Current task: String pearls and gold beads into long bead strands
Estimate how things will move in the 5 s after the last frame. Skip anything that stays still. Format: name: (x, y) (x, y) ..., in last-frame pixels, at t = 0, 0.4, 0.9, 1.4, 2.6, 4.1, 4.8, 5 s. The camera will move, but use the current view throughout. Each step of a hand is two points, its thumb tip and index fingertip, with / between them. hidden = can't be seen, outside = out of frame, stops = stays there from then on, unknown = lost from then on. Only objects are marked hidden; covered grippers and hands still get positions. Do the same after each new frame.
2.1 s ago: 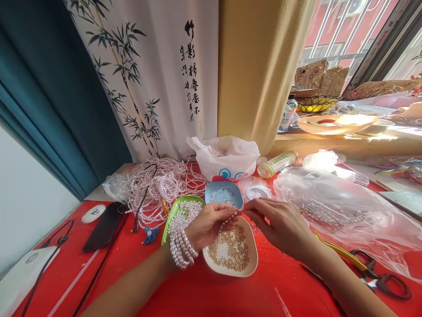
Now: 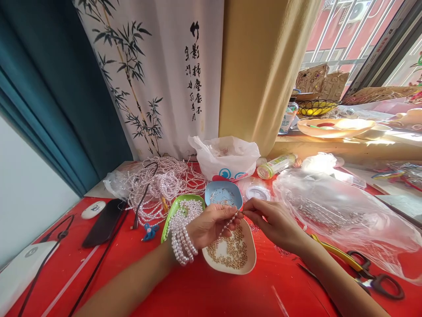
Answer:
short pearl and gold bead strand: (229, 222) (228, 222) (229, 220) (228, 220) (226, 217) (229, 218) (228, 212) (228, 210)
yellow tweezers: hidden hidden hidden hidden hidden hidden (250, 215) (245, 228)
left hand: (237, 209)/(241, 218) (238, 210)/(238, 217) (238, 208)/(238, 216) (238, 208)/(236, 216) (235, 204)/(231, 212) (238, 206)/(246, 215) (231, 201)/(236, 205) (231, 203)/(238, 206)
right hand: (246, 212)/(247, 217) (245, 209)/(247, 221) (247, 209)/(247, 217) (248, 207)/(247, 215) (248, 205)/(248, 213) (249, 203)/(250, 211) (234, 215)/(231, 218) (235, 224)/(229, 225)

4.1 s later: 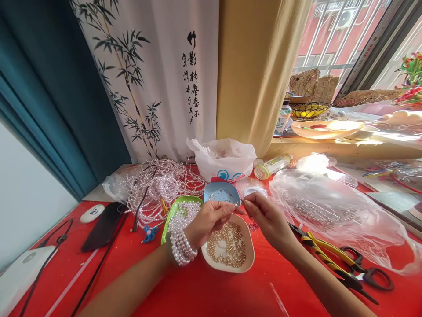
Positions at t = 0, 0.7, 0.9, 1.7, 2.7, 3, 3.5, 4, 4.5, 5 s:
short pearl and gold bead strand: (228, 217) (226, 211) (226, 210) (221, 214) (230, 226) (234, 233) (235, 236) (237, 235) (238, 231) (241, 232)
yellow tweezers: hidden (247, 213) (242, 226) (248, 243) (259, 226) (262, 235) (266, 236) (272, 231) (267, 233) (266, 231)
left hand: (236, 205)/(243, 214) (228, 200)/(234, 204) (229, 203)/(236, 205) (229, 200)/(235, 208) (240, 219)/(239, 223) (242, 225)/(241, 231) (242, 230)/(242, 238) (245, 227)/(248, 226) (245, 224)/(245, 221) (246, 226)/(248, 226)
right hand: (246, 202)/(247, 210) (232, 214)/(229, 217) (233, 223)/(227, 224) (235, 229)/(227, 225) (252, 218)/(248, 219) (253, 225)/(250, 227) (255, 229)/(253, 230) (256, 225)/(257, 222) (254, 227)/(257, 232) (254, 228)/(257, 232)

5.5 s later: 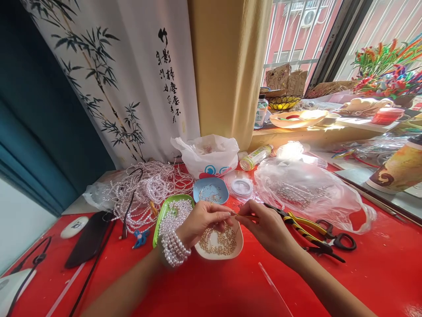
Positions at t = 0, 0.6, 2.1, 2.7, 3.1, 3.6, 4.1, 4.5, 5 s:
left hand: (231, 215)/(233, 215) (232, 215)/(233, 216) (233, 214)/(233, 219) (230, 213)/(234, 209) (235, 217)/(236, 221) (234, 213)/(236, 221) (231, 211)/(234, 218) (233, 214)/(237, 224) (236, 219)/(234, 233)
right hand: (238, 216)/(244, 220) (234, 219)/(241, 221) (237, 218)/(243, 220) (244, 203)/(246, 217) (237, 213)/(240, 220) stops

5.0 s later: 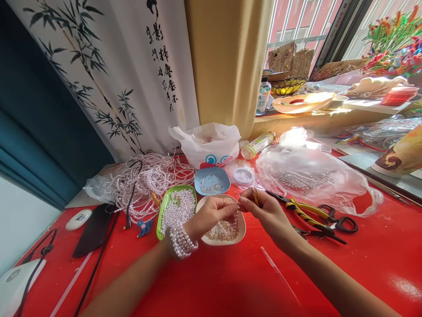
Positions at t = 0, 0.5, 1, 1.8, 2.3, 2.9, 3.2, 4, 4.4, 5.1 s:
short pearl and gold bead strand: (235, 216) (236, 218) (235, 214) (227, 208) (226, 211) (229, 207) (226, 208) (228, 210) (227, 211) (224, 207)
yellow tweezers: (256, 198) (255, 199) (253, 215) hidden hidden (256, 203) (256, 201) (255, 198) (254, 197) (255, 223)
left hand: (240, 206)/(238, 219) (244, 209)/(250, 215) (238, 202)/(242, 212) (229, 194)/(235, 206) (229, 193)/(234, 203) (232, 195)/(239, 189) (225, 186)/(231, 199) (234, 205)/(236, 208) (232, 207)/(234, 207) (228, 198)/(232, 196)
right hand: (241, 198)/(242, 204) (241, 197)/(245, 205) (237, 210)/(235, 202) (237, 222)/(227, 222) (226, 242)/(218, 245) (238, 203)/(232, 201) (236, 205)/(240, 210) (241, 203)/(244, 208) (240, 203)/(243, 207) (244, 201)/(244, 197)

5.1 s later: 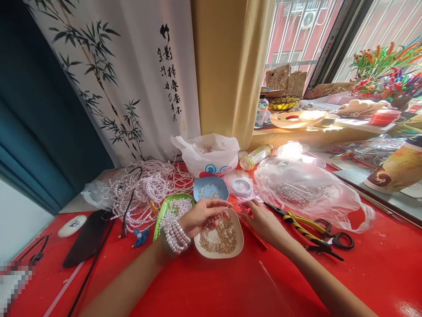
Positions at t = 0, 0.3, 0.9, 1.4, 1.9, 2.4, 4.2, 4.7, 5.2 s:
yellow and black needle-nose pliers: (291, 219) (291, 219) (291, 219) (291, 219) (291, 219) (291, 219) (296, 211) (278, 217) (296, 205)
left hand: (227, 209)/(231, 206) (227, 209)/(231, 206) (232, 217)/(232, 212) (232, 218)/(233, 214) (233, 216)/(234, 215) (233, 219)/(233, 218) (227, 205)/(225, 205) stops
right hand: (242, 212)/(242, 209) (243, 204)/(236, 200) (240, 208)/(238, 211) (244, 206)/(241, 207) (246, 205)/(243, 206) (245, 204)/(243, 204) (298, 208)/(287, 220) (287, 222)/(273, 225) (297, 225)/(282, 218)

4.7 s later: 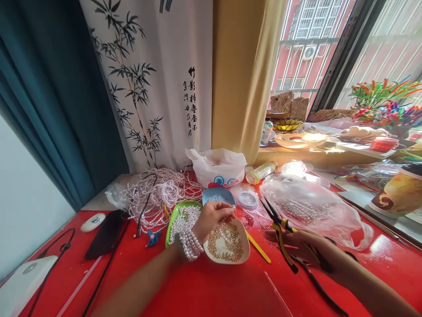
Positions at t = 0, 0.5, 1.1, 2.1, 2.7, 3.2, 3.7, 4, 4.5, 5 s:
short pearl and gold bead strand: (226, 222) (227, 221) (233, 229) (238, 237) (237, 242) (238, 242) (239, 242) (235, 239) (238, 234) (237, 229)
yellow and black needle-nose pliers: (282, 227) (297, 216) (266, 226) (262, 224) (264, 226) (266, 226) (269, 228) (265, 227) (263, 232) (281, 219)
left hand: (235, 209)/(233, 210) (237, 211)/(235, 211) (241, 219)/(239, 216) (244, 224)/(244, 221) (247, 223)/(248, 219) (247, 224)/(246, 220) (248, 228)/(246, 224) (248, 226)/(243, 219) (248, 226)/(246, 221) (244, 221)/(244, 215)
right hand: (290, 233)/(277, 235) (298, 235)/(285, 229) (276, 238)/(271, 234) (275, 233)/(265, 230) (276, 235)/(265, 231) (277, 237)/(268, 234) (279, 234)/(272, 236) (277, 235)/(271, 237) (269, 250)/(261, 252) (284, 225)/(286, 225)

